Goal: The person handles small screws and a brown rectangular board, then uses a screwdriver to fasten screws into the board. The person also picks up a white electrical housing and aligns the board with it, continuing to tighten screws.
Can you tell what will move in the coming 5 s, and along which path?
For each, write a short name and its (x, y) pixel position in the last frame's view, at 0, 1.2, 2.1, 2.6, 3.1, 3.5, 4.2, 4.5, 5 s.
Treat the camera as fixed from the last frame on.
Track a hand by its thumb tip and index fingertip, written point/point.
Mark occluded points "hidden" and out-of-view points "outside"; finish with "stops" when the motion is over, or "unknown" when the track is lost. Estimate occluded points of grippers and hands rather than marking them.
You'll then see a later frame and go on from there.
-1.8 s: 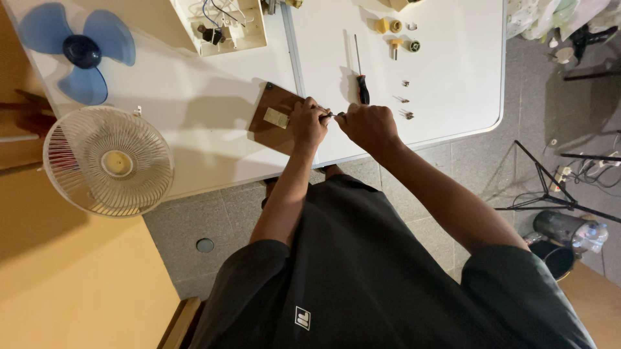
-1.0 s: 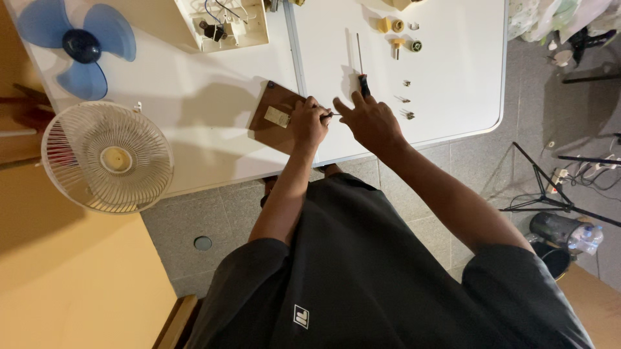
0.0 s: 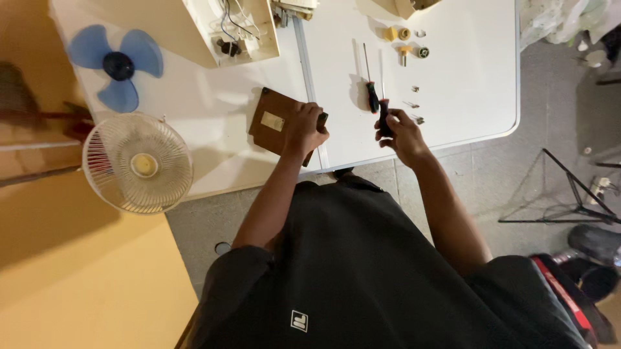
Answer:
brown rectangular board: (282, 125) (324, 123) (326, 122) (326, 119) (324, 119) (325, 121) (327, 132) (289, 108) (310, 112)
black and orange screwdriver: (383, 107) (354, 94) (360, 94) (365, 86) (365, 84) (359, 97) (373, 70) (357, 91) (357, 95)
left hand: (322, 129)/(319, 112) (341, 110)/(340, 76) (345, 113)/(345, 79) (343, 112)/(342, 76) (343, 110)/(341, 75) (345, 110)/(343, 77) (330, 81)/(318, 57) (326, 66)/(308, 45) (339, 136)/(337, 124)
right hand: (393, 116)/(381, 116) (348, 96)/(353, 85) (352, 96)/(356, 88) (353, 95)/(357, 86) (352, 91)/(356, 84) (353, 95)/(358, 83) (347, 99)/(354, 103) (335, 122)/(352, 122) (347, 118)/(356, 116)

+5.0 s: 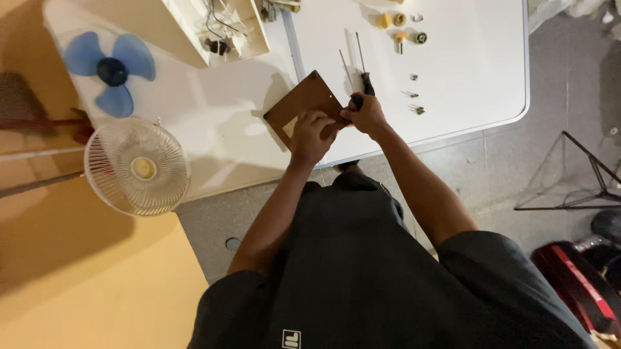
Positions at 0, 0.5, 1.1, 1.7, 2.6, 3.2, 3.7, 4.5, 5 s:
brown rectangular board: (305, 109) (300, 115) (301, 118) stops
black and orange screwdriver: (353, 89) (348, 100) (377, 119) (365, 126) (365, 123) (356, 123) (351, 126) (359, 122) (351, 124)
left hand: (335, 132)/(331, 120) (342, 126)/(337, 118) (349, 128)/(344, 121) (349, 130)/(344, 123) (349, 129)/(344, 124) (349, 130)/(342, 124) stops
right hand: (343, 112)/(352, 110) (348, 119)/(352, 109) (381, 123)/(379, 120) (368, 127)/(366, 126) (367, 126)/(365, 126) (355, 129)/(350, 124) (348, 133)/(354, 125) (374, 127)/(378, 122) (357, 130)/(348, 109)

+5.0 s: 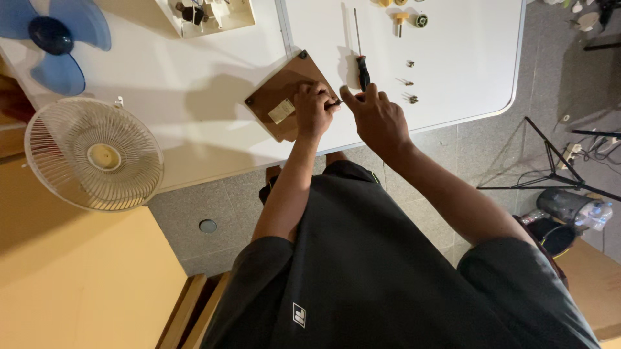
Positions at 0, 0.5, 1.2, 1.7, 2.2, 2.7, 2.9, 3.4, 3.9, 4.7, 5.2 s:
black and orange screwdriver: (349, 102) (355, 105) (352, 105) (349, 106) (352, 106) (347, 107) (346, 108) (347, 107) (344, 108) (348, 107) (364, 96)
right hand: (355, 109)/(348, 85) (352, 109)/(371, 99) (349, 115)/(367, 104) (345, 118)/(366, 109) (348, 115)/(369, 105) (347, 120)/(356, 95) (346, 115)/(360, 109) (348, 117)/(364, 114) (351, 115)/(348, 104) (346, 117)/(359, 113) (373, 103)/(374, 101)

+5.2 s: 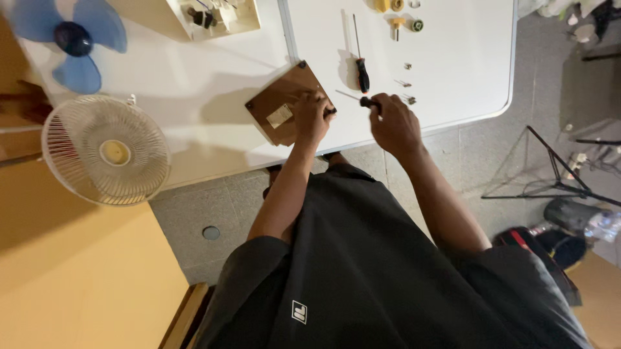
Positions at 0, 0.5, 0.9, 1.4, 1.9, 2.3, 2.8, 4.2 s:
black and orange screwdriver: (366, 102) (360, 64) (350, 52) (345, 45) stops
white fan housing with wiring and motor: (215, 15) (215, 15) (215, 15) (215, 15) (215, 15) (215, 15) (215, 15) outside
left hand: (336, 117)/(330, 109) (310, 126)/(308, 114) (269, 135)/(262, 126) (261, 129)/(243, 121) (256, 125)/(243, 117) (248, 119)/(232, 112) (172, 1)/outside (223, 64)/(206, 43)
right hand: (374, 108)/(376, 105) (359, 84)/(367, 72) (347, 80)/(358, 62) (327, 90)/(337, 69) (312, 114)/(318, 105) (314, 110)/(321, 100) outside (314, 12)/outside

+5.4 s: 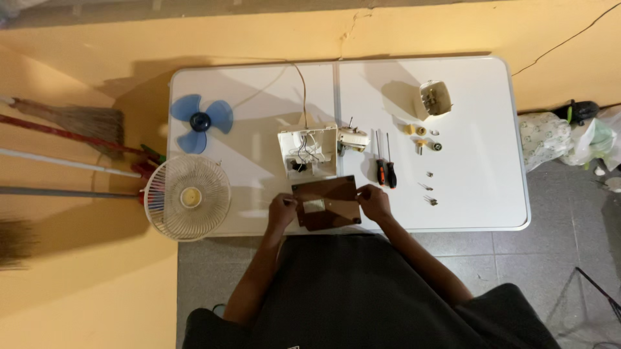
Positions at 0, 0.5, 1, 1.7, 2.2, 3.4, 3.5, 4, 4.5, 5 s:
brown rectangular board: (326, 203) (332, 107) (344, 112) (331, 142) (307, 125) (306, 141) (307, 143) (305, 144) (298, 146) (300, 148)
left hand: (298, 197)/(294, 194) (283, 118)/(273, 105) (286, 141)/(288, 117) (316, 157)/(336, 156) (304, 167)/(311, 171) (266, 149)/(261, 160) (267, 151)/(261, 161) (264, 151)/(260, 163) (263, 158)/(258, 157) (274, 160)/(269, 157)
right hand: (356, 196)/(357, 191) (389, 100)/(391, 87) (403, 98)/(395, 87) (359, 115)/(373, 91) (348, 124)/(344, 125) (350, 142)/(344, 137) (351, 143)/(343, 137) (350, 144)/(341, 140) (338, 142)/(336, 134) (326, 144)/(328, 139)

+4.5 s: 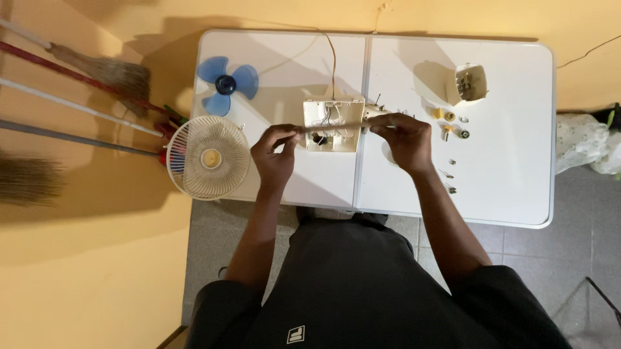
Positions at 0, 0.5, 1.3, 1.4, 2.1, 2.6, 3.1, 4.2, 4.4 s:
brown rectangular board: (335, 127) (332, 131) (331, 135) (332, 135) (321, 154) (330, 136) stops
left hand: (298, 134)/(294, 132) (305, 139)/(300, 136) (305, 137)/(301, 134) (306, 138)/(302, 135) (316, 145)/(321, 138) (301, 122)/(292, 111) (306, 147)/(304, 137) (308, 140)/(302, 131) (309, 141)/(298, 125)
right hand: (377, 129)/(376, 120) (360, 130)/(362, 126) (358, 135)/(360, 134) (358, 135)/(360, 134) (345, 150)/(356, 123) (360, 151)/(360, 146) (361, 152)/(363, 144) (357, 140)/(365, 132) (357, 135)/(366, 125)

